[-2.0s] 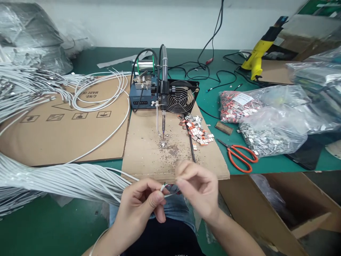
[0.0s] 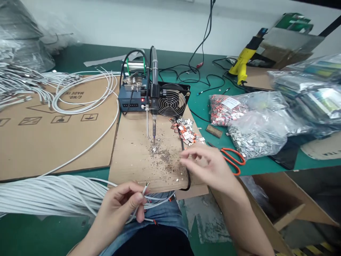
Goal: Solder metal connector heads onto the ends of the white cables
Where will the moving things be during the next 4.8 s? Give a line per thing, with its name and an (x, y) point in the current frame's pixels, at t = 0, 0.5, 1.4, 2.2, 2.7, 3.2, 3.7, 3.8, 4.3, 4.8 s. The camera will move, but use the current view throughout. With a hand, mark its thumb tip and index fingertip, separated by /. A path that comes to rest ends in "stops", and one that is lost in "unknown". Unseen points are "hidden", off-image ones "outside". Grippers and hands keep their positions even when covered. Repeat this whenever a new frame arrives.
white cable: (144, 192) (124, 191) (131, 165) (132, 166) (132, 165) (132, 166) stops
left hand: (149, 192)/(146, 200) (150, 165)/(148, 167) (151, 146)/(151, 153) stops
right hand: (179, 159)/(176, 158) (182, 140)/(180, 142) (155, 144)/(156, 144) stops

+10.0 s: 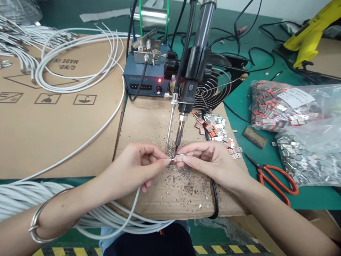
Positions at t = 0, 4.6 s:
right hand: (180, 161)/(176, 158) (268, 227)/(269, 248)

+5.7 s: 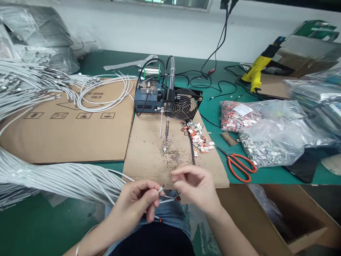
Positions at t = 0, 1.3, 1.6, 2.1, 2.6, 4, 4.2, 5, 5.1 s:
white cable: (160, 191) (161, 189) (161, 187) (160, 189) (161, 186) hidden (155, 162) (142, 163) (143, 164)
left hand: (165, 190)/(160, 202) (158, 191)/(167, 193) (166, 193)/(166, 197) (161, 195)/(164, 196) (164, 190)/(164, 198) unknown
right hand: (175, 179)/(176, 175) (161, 190)/(163, 192) (162, 184)/(165, 192) (161, 192)/(162, 187) (162, 186)/(166, 192) (191, 150)/(190, 150) (196, 136)/(197, 139) (165, 146)/(165, 144) (165, 146)/(167, 145)

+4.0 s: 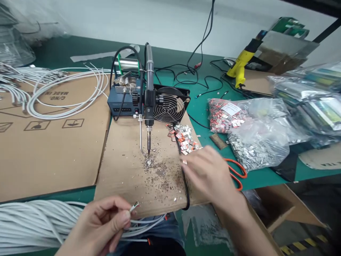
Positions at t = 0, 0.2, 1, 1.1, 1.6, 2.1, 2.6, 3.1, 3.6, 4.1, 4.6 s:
white cable: hidden (135, 189) (118, 191) (119, 191) (120, 189) (121, 186) (122, 186) (123, 186) (123, 187) (122, 188) (120, 189)
right hand: (179, 166)/(177, 165) (184, 143)/(185, 146) (148, 163)/(148, 159) (148, 163)/(150, 159) (149, 158)/(150, 159) stops

